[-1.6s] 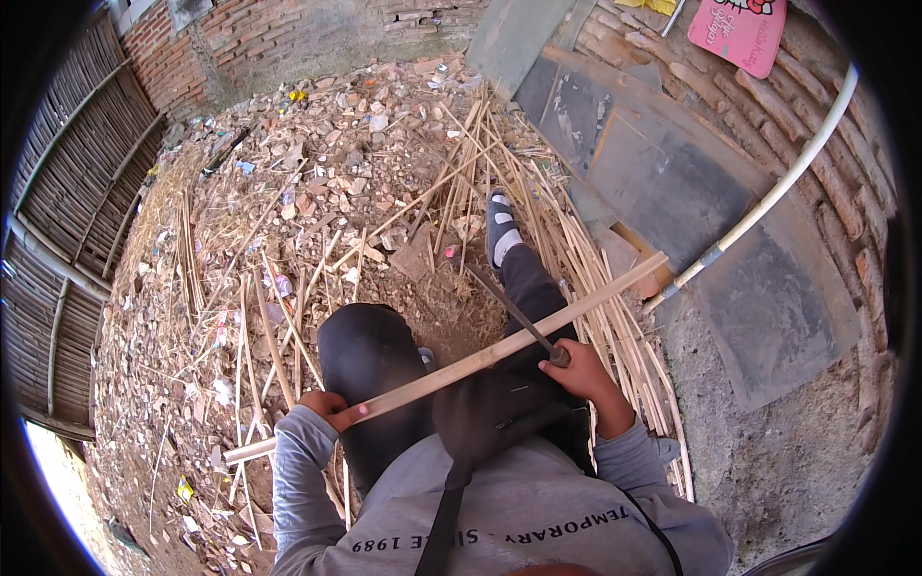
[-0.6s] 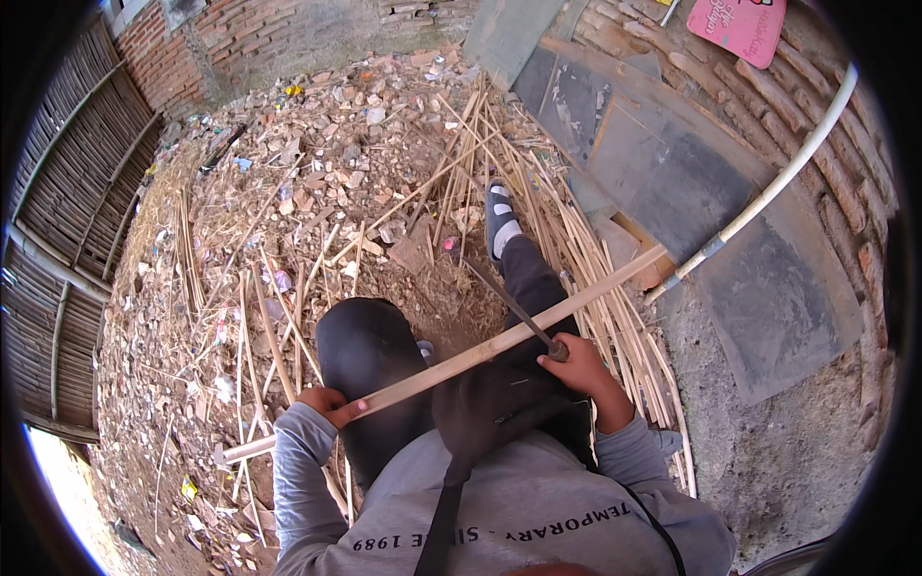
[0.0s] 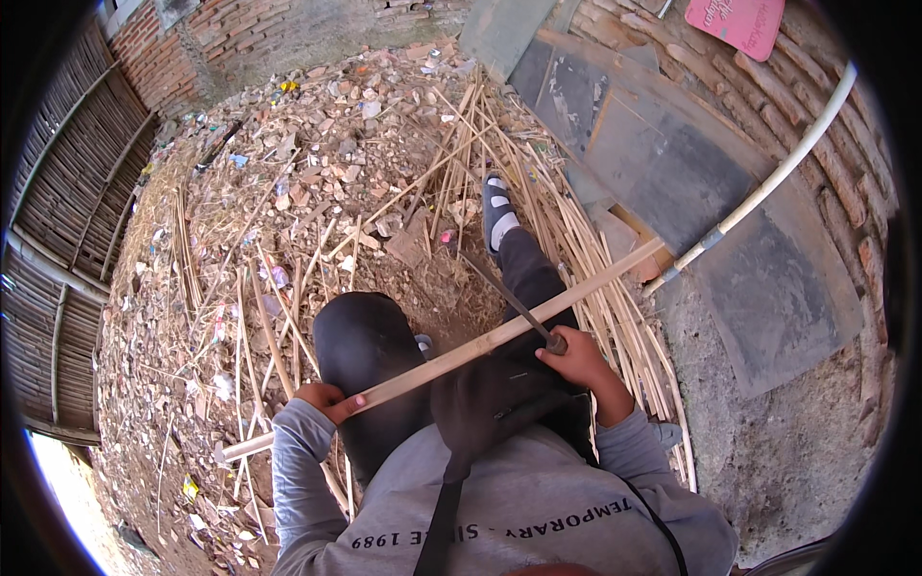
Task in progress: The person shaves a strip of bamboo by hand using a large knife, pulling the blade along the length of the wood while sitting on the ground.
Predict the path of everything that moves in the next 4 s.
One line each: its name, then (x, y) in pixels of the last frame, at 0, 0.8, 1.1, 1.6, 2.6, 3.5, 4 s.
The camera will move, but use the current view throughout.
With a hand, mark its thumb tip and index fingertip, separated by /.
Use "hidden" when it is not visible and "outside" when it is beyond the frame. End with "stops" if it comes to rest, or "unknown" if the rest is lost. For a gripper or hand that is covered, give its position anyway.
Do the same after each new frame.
left hand: (366, 400)/(340, 410) (362, 400)/(338, 409) (359, 399)/(335, 407) (361, 402)/(335, 411) (367, 424)/(337, 411) stops

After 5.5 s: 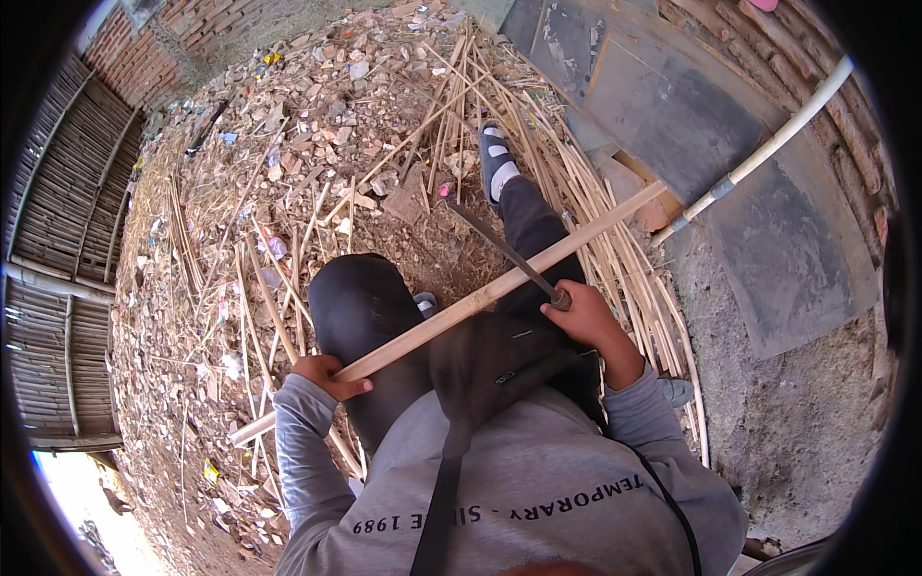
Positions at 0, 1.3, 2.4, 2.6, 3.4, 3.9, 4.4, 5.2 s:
large knife: (513, 255) (512, 259) (512, 260) (513, 259) (513, 259) (554, 229) (522, 256) (543, 237)
right hand: (544, 310)/(559, 304) (545, 311)/(557, 303) (543, 311)/(556, 303) (543, 311)/(556, 303) (546, 311)/(560, 303) (581, 286)/(592, 280) (568, 296)/(581, 289) (574, 294)/(588, 289)

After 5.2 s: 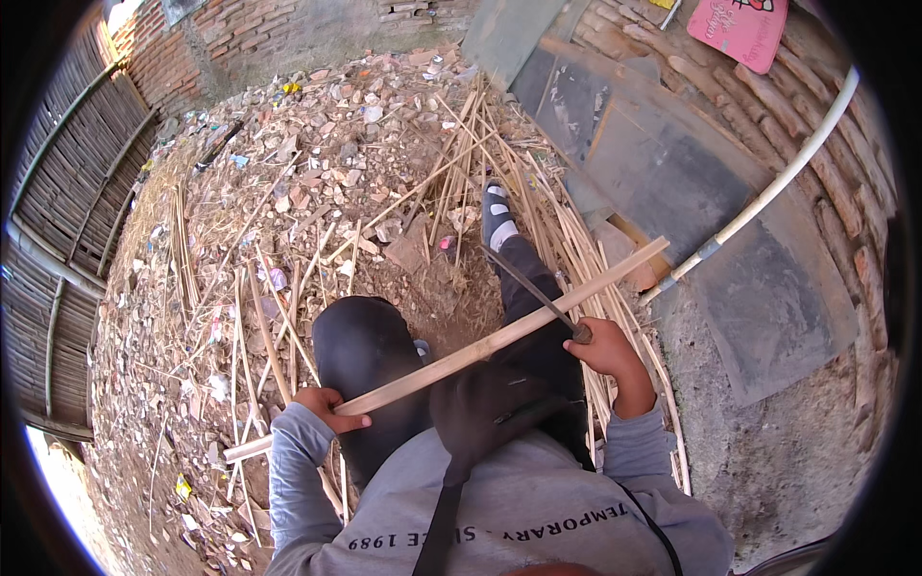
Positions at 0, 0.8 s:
large knife: (539, 294) (513, 316)

